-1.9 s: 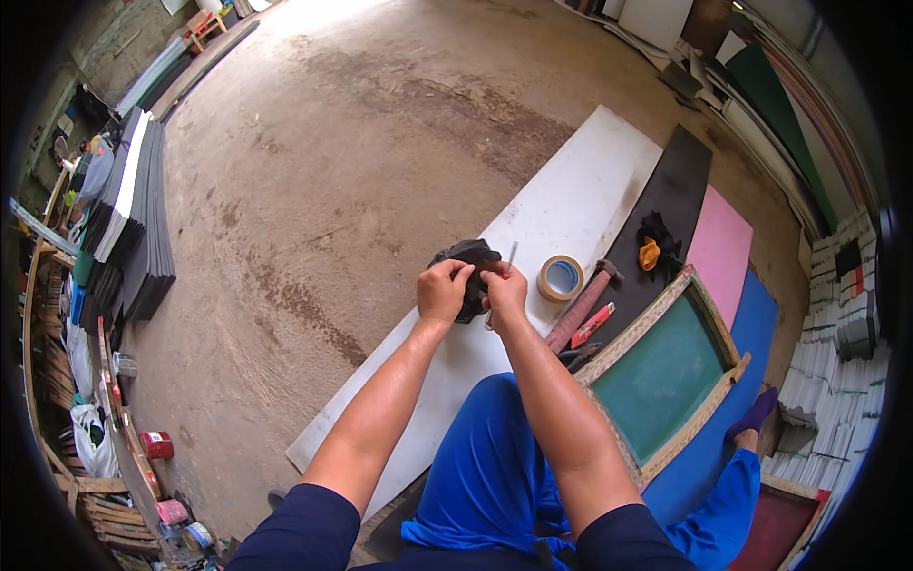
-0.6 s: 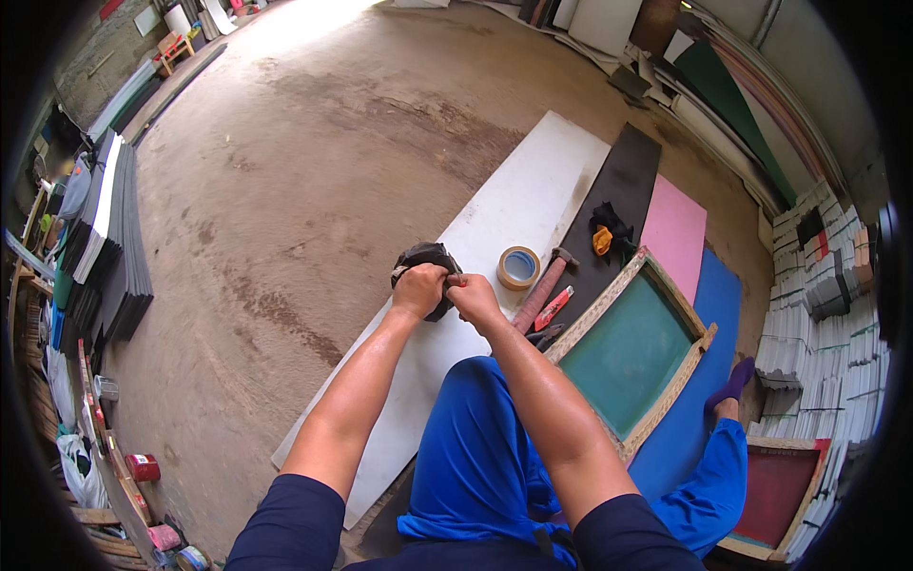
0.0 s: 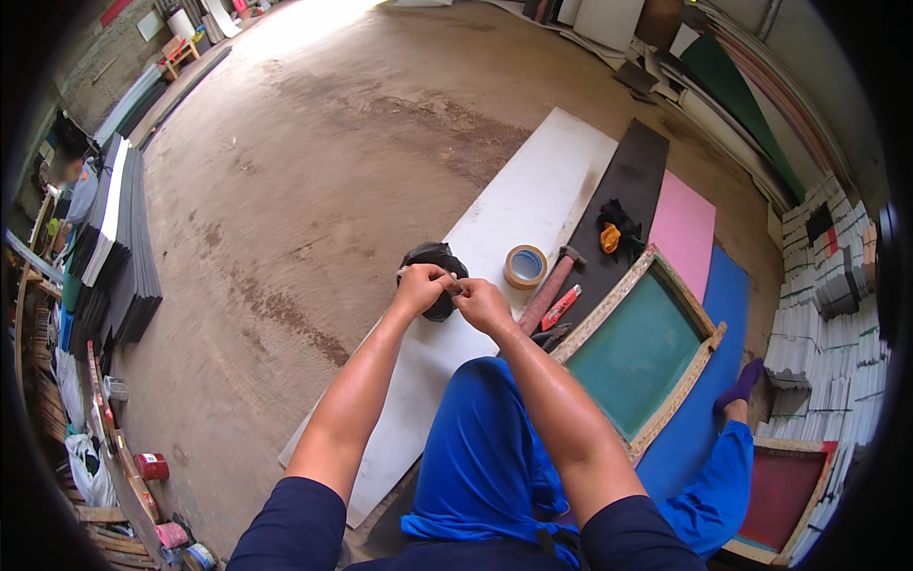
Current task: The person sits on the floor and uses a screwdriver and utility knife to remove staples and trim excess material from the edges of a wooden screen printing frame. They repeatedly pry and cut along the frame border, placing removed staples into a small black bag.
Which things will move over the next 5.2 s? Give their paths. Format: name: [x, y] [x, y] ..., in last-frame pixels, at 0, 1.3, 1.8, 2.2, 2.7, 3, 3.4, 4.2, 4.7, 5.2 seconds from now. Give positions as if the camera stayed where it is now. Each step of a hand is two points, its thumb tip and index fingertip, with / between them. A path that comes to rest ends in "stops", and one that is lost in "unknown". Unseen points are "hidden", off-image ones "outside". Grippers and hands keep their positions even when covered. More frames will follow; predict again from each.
small red-handled screwdriver: [462, 291] [547, 307] [633, 415] [632, 468] [630, 465] [629, 465] [629, 464] [627, 465] stops
left hand: [446, 275]/[445, 277] [443, 271]/[430, 273] [578, 390]/[576, 375] [597, 447]/[611, 431] [600, 450]/[611, 433] [602, 449]/[612, 434] [606, 450]/[616, 439] [615, 428]/[619, 424] stops
right hand: [452, 296]/[450, 286] [537, 314]/[545, 295] [629, 423]/[631, 411] [630, 472]/[631, 465] [629, 473]/[632, 465] [628, 476]/[631, 466] [627, 474]/[630, 464] [625, 474]/[628, 464] [629, 470]/[632, 462] [620, 468]/[623, 459]

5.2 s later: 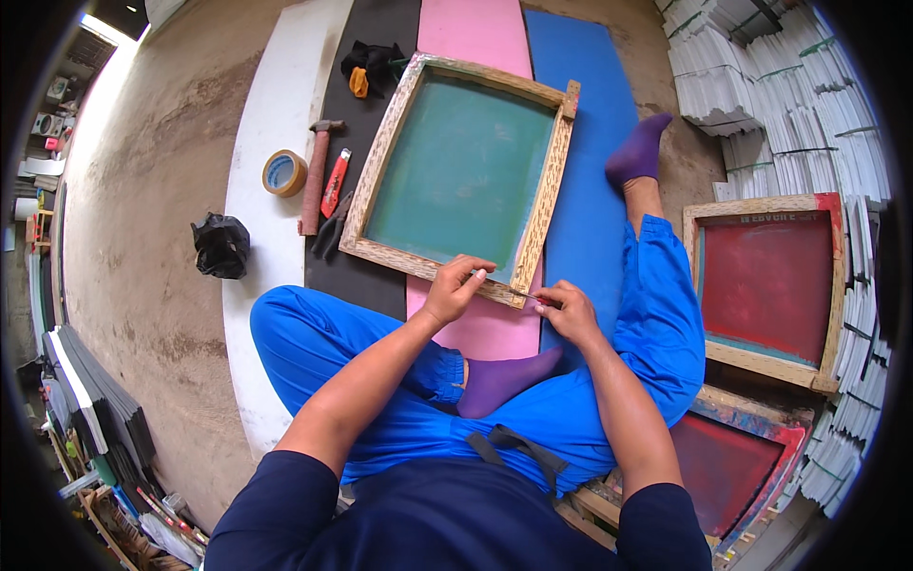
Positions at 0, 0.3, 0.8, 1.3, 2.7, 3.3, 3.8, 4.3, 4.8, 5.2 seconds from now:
small red-handled screwdriver: [534, 297] [539, 299] [532, 297] [529, 295] [526, 295] [535, 263] [529, 253] stops
left hand: [483, 272]/[491, 266] [484, 274]/[489, 268] [486, 278]/[493, 271] [485, 272]/[491, 267] [484, 272]/[490, 264] [497, 292]/[502, 285] [501, 305]/[501, 297] [494, 294]/[500, 286] stops
right hand: [536, 308]/[534, 296] [542, 308]/[543, 300] [536, 300]/[538, 296] [529, 297]/[534, 295] [525, 296]/[536, 297] [531, 268]/[544, 271] [515, 256]/[542, 255] stops

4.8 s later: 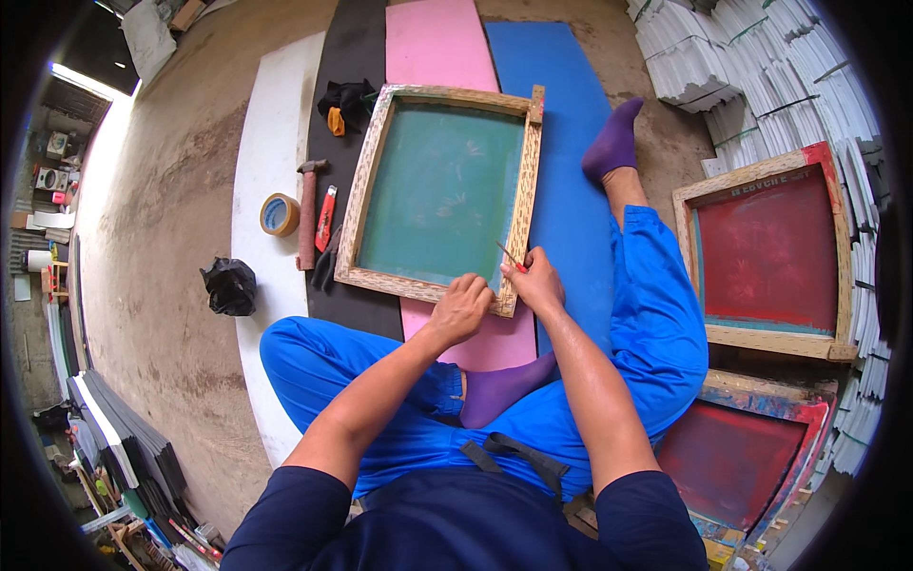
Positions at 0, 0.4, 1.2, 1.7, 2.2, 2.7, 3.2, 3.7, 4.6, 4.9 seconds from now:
left hand: [488, 304]/[486, 298] [489, 306]/[491, 296] [486, 304]/[490, 299] [479, 308]/[477, 302] [482, 310]/[485, 305] [492, 290]/[468, 303] [489, 293]/[474, 303] [471, 299]/[455, 311] [476, 292]/[460, 304] [437, 292]/[429, 304]

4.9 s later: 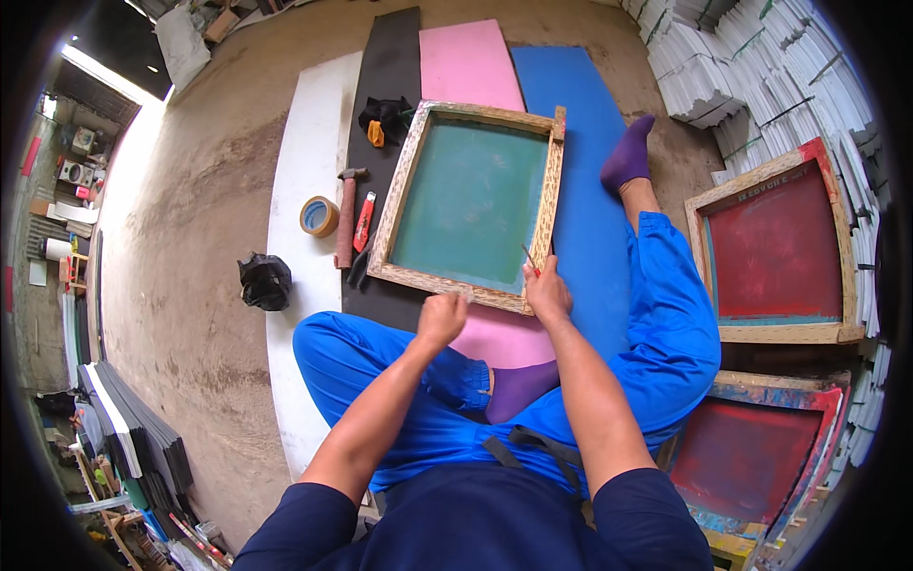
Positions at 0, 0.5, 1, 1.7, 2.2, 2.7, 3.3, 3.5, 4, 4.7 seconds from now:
wooden screen printing frame with green mesh: [469, 203] [467, 202] [469, 202] [466, 204] [486, 191] stops
strip of clear tape: hidden hidden hidden [437, 283] [475, 276] [412, 291] [407, 282] [401, 271] [395, 273] [409, 267]
left hand: [466, 294]/[458, 306] [456, 288]/[446, 283] [457, 274]/[453, 286] [423, 259]/[424, 271] [456, 253]/[460, 263] [378, 267]/[379, 277] [413, 281]/[406, 290] [409, 273]/[407, 284] [377, 255]/[384, 274] [412, 263]/[396, 273]

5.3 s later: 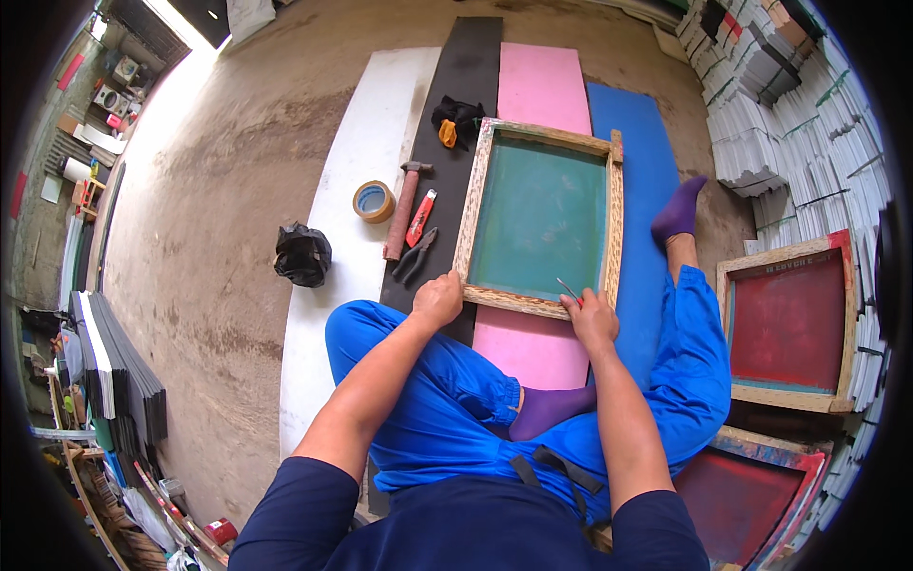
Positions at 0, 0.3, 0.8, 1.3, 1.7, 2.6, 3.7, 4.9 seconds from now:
small red-handled screwdriver: [575, 297] [576, 296] [570, 295] [570, 295] [566, 291] [486, 287] [454, 271] [453, 270]
strip of clear tape: [455, 277] [447, 270] [461, 280] [436, 264] [448, 269] [389, 257] [445, 280] [444, 275]
left hand: [455, 286]/[451, 285] [450, 275]/[445, 279] [457, 278]/[445, 278] [444, 266]/[440, 281] [452, 270]/[440, 276] [398, 248]/[404, 260] [444, 282]/[442, 279] [447, 278]/[441, 276]
right hand: [564, 298]/[584, 304] [565, 297]/[584, 304] [562, 297]/[581, 302] [561, 296]/[580, 302] [557, 295]/[574, 298] [479, 294]/[495, 288] [466, 271]/[465, 269] [458, 269]/[459, 268]

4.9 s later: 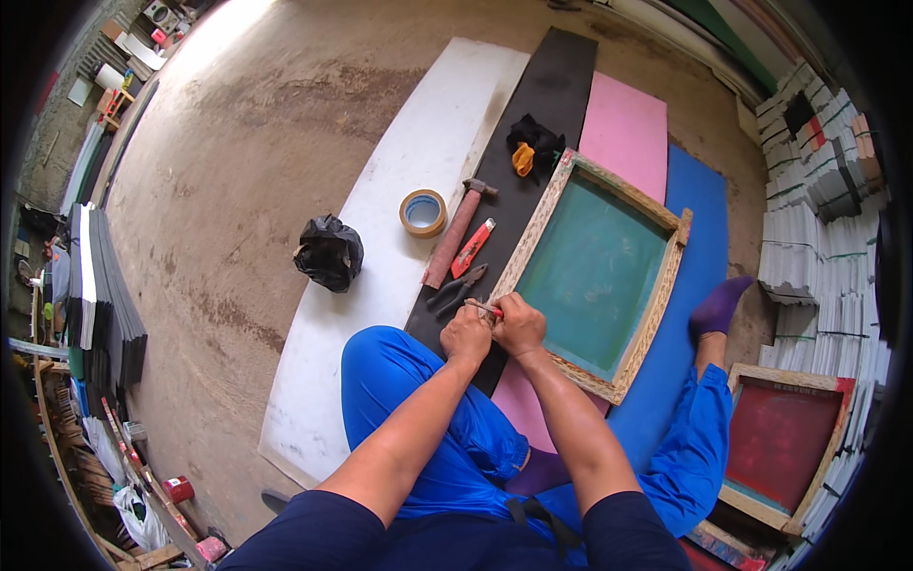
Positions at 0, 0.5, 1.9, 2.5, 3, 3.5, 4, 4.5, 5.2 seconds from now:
wooden screen printing frame with green mesh: [591, 273] [593, 271] [588, 279] [600, 286] [588, 322] stops
small red-handled screwdriver: [491, 310] [518, 286] [589, 182] [666, 106] [598, 202] [561, 229] [595, 152] [700, 145] [548, 200]
strip of clear tape: [478, 310] [479, 308] [492, 277] [506, 285] [511, 277] [515, 269] stops
strip of clear tape: [498, 305] [507, 293] [568, 206] [624, 138] [579, 216] [554, 231] [572, 171] [676, 148] [558, 199]
left hand: [481, 314]/[474, 309] [480, 317]/[475, 314] [497, 283]/[493, 285] [515, 292]/[501, 290] [521, 355]/[488, 340] [540, 288]/[513, 277] [535, 292]/[513, 282] [531, 291]/[508, 281] unknown
right hand: [497, 311]/[498, 310] [519, 275]/[523, 278] [594, 200]/[601, 194] [650, 99]/[649, 115] [579, 204]/[594, 201] [549, 232]/[549, 238] [582, 152]/[578, 164] [683, 135]/[677, 144] [561, 201]/[566, 204]

